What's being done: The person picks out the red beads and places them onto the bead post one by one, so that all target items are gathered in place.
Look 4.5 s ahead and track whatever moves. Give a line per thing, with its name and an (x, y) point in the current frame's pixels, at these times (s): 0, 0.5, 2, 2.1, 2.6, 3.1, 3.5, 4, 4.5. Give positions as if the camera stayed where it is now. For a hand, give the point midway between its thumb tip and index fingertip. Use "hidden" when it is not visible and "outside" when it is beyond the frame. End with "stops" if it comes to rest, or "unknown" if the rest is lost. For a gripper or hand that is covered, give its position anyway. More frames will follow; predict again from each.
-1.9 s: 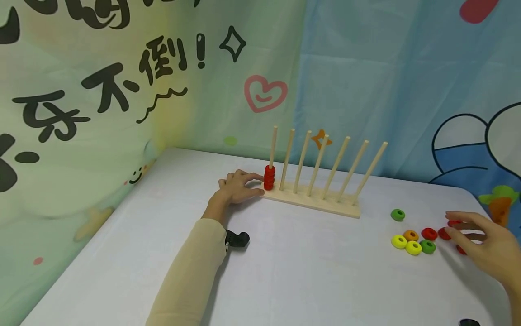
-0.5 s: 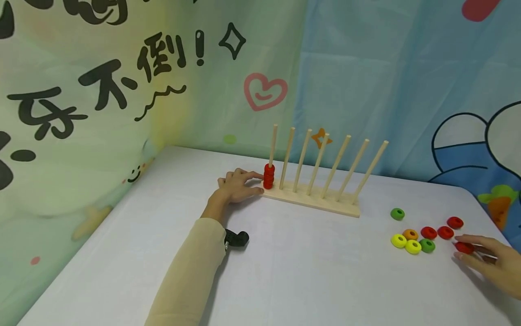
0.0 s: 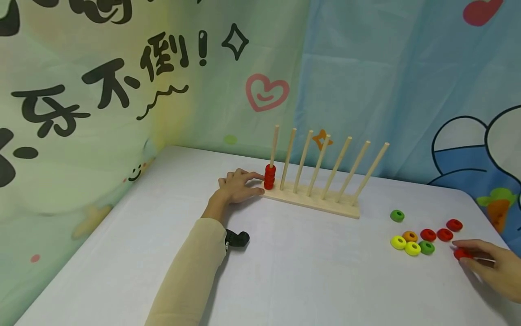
red wooden bead: (462, 254) (463, 249) (457, 221) (454, 219) (441, 216) (421, 210) (414, 204) (400, 198) (384, 198)
right hand: (459, 250) (458, 242) (448, 219) (446, 219) (435, 216) (416, 208) (410, 204) (397, 199) (381, 198)

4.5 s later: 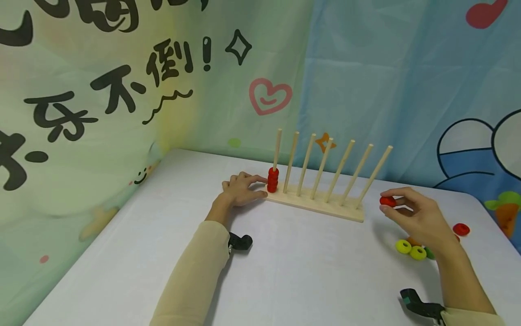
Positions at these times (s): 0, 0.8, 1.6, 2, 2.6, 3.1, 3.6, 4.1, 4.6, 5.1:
red wooden bead: (388, 201) (371, 203) (346, 193) (333, 191) (315, 191) (299, 190) (289, 185) (280, 176) (281, 160) (279, 145)
right hand: (385, 201) (370, 204) (344, 194) (330, 191) (313, 193) (300, 191) (289, 188) (282, 178) (281, 161) (280, 147)

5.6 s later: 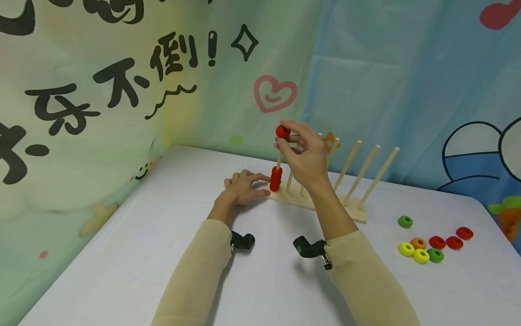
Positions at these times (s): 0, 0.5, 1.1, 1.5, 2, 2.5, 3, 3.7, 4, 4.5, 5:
red wooden bead: (282, 131) (286, 126) (278, 165) stops
right hand: (284, 133) (286, 127) (285, 131) (290, 143) (307, 159) (326, 176) (344, 188) (364, 196) (378, 196) (400, 200) (420, 207)

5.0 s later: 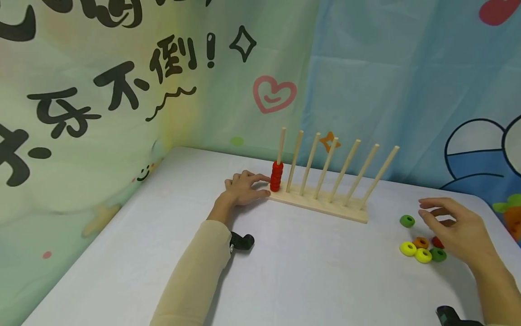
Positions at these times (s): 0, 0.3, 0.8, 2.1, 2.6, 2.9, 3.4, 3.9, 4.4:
red wooden bead: (438, 242) (438, 242) (438, 242) (441, 239) (440, 229) (441, 229) (428, 221) (415, 213) (400, 207)
right hand: (421, 206) (428, 211) (436, 222) (441, 237) (438, 229) (433, 228) (420, 221) (407, 212) (392, 205)

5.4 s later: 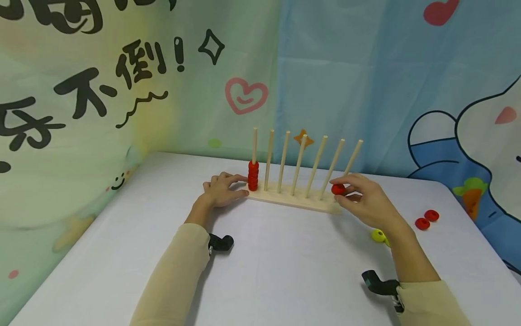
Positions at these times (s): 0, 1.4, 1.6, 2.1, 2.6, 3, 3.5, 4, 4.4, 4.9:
red wooden bead: (339, 189) (298, 179) (291, 178) (279, 173) (265, 166) (262, 160) (258, 141) (258, 131) (253, 128) (253, 152)
right hand: (337, 190) (298, 182) (293, 181) (283, 175) (270, 169) (267, 162) (263, 143) (261, 132) (257, 130) (257, 130)

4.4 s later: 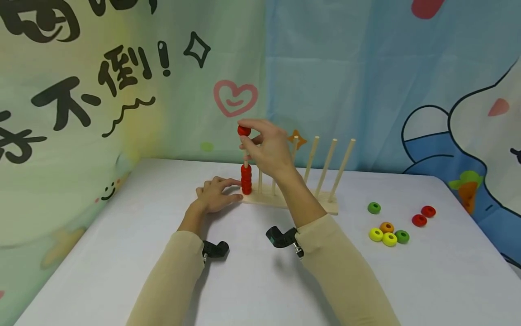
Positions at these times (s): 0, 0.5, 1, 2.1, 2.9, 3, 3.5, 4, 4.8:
red wooden bead: (244, 130) (245, 154) (246, 162) stops
right hand: (246, 133) (246, 133) (245, 137) (274, 173) (309, 188) (313, 189) (338, 191) (362, 195) (394, 199)

